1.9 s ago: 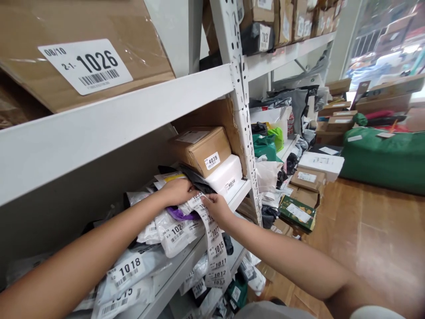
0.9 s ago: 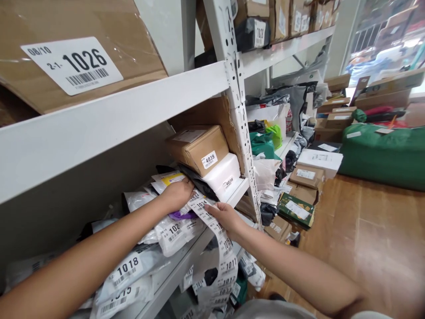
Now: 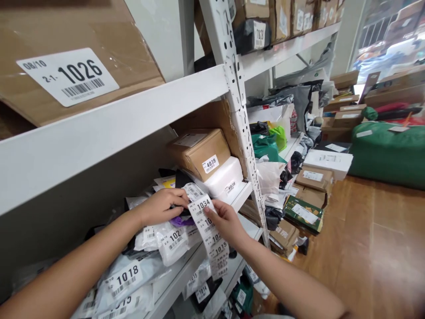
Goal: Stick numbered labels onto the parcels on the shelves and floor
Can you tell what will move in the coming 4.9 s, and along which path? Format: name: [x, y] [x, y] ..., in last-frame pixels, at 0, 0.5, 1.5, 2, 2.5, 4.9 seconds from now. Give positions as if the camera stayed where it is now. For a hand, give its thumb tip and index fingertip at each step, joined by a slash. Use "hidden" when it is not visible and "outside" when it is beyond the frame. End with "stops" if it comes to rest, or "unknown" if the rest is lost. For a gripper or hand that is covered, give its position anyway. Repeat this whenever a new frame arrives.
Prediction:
strip of numbered labels: [212, 236] [207, 237] [214, 241] [231, 249] [238, 278] hidden
label numbered 1034: [201, 206] [190, 207] [188, 211] [189, 206] [191, 202] hidden
label numbered 1026: [207, 222] [197, 215] [202, 220] [217, 233] [227, 262] hidden
label numbered 1027: [214, 238] [203, 230] [211, 240] [229, 250] [240, 282] hidden
label numbered 1011: [219, 261] [213, 252] hidden hidden hidden hidden
label numbered 1012: [219, 272] [215, 261] hidden hidden hidden hidden
left hand: [184, 207]/[190, 212] [192, 203]/[186, 203] [192, 199]/[184, 203] [183, 208]/[188, 206] unknown
right hand: [204, 209]/[202, 212] [193, 202]/[197, 214] [207, 225]/[224, 236] [225, 239]/[238, 245] [238, 274]/[248, 276] unknown

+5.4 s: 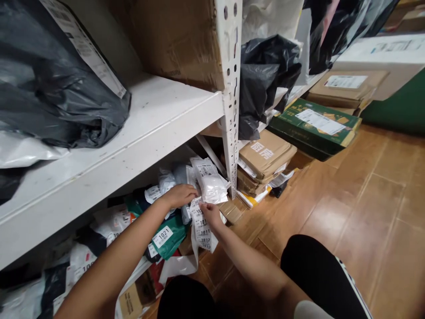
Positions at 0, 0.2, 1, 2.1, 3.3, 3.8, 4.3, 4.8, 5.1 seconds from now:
strip of numbered labels: [203, 227] [201, 227] [207, 232] [222, 214] [223, 233] [229, 232] [243, 240] outside hidden
label numbered 1027: [200, 214] [198, 215] hidden [220, 203] [211, 193] [210, 188] [211, 187] [211, 187] hidden
label numbered 1011: hidden hidden hidden hidden [221, 228] [228, 230] [242, 239] outside hidden
label numbered 1012: hidden hidden hidden hidden [226, 241] [233, 243] [248, 252] hidden hidden
left hand: [196, 197]/[198, 199] [199, 197]/[197, 200] [199, 198]/[198, 198] [216, 205]/[216, 209] [216, 218]/[215, 219] [223, 220]/[222, 222] [234, 224]/[236, 231] [273, 298]/[282, 318] unknown
right hand: [199, 203]/[205, 213] [201, 204]/[205, 213] [202, 208]/[206, 216] [222, 202]/[224, 201] [216, 190]/[216, 192] [205, 189]/[211, 171] [206, 191]/[203, 175] [270, 247]/[260, 246] unknown

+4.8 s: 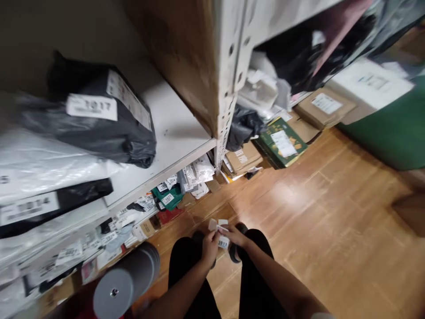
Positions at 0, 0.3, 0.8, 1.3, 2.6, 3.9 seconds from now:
strip of numbered labels: [222, 238] outside hidden hidden hidden hidden
label numbered 1011: [223, 243] outside hidden hidden hidden hidden
left hand: [220, 230]/[222, 235] outside unknown

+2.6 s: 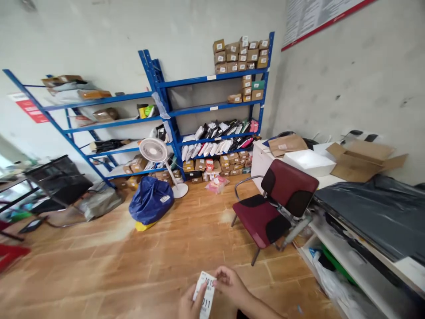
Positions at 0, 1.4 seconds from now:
strip of numbered labels: [205, 297] [205, 157]
label numbered 1011: [205, 304] [204, 158]
left hand: [207, 285]/[207, 293] [205, 156]/[204, 159]
right hand: [213, 284]/[216, 281] [206, 154]/[208, 158]

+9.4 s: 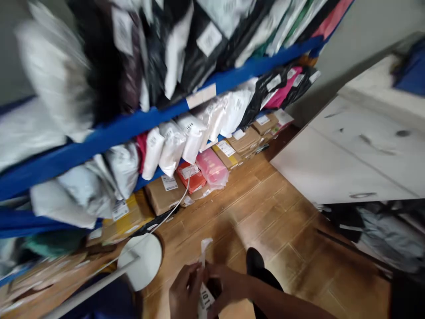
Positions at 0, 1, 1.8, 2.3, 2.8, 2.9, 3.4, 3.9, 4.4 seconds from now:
strip of numbered labels: [206, 294] hidden hidden hidden outside outside outside outside outside
label numbered 1011: [206, 297] hidden hidden outside [25, 59] [38, 63] stops

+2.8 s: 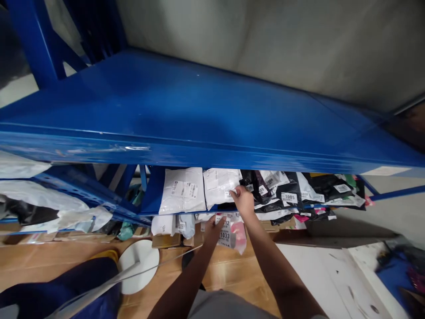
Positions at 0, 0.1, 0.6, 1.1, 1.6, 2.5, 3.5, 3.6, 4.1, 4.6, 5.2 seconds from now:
strip of numbered labels: [223, 235] [221, 230] [211, 220] [207, 224] [208, 225] [193, 243] hidden hidden [191, 217] [233, 300] outside
label numbered 1012: [223, 228] [221, 223] [211, 213] [207, 216] [208, 213] [186, 206] hidden hidden hidden hidden hidden
flat white mailer bag: [183, 191] [183, 191] [183, 191] [183, 191] [183, 191] [183, 191] [184, 190] [196, 187] [210, 182] [207, 193] [207, 193]
puffy white mailer bag: [221, 186] [221, 186] [221, 186] [221, 186] [221, 186] [221, 186] [221, 186] [221, 186] [234, 179] [233, 193] [233, 193]
right hand: [230, 191]/[234, 189] [229, 192]/[238, 182] [213, 212]/[213, 212] [211, 211]/[210, 212] [214, 209]/[213, 209] [190, 204]/[189, 204] [195, 191]/[201, 189] [204, 189]/[211, 184] [221, 197]/[232, 189] [250, 301]/[243, 277] outside

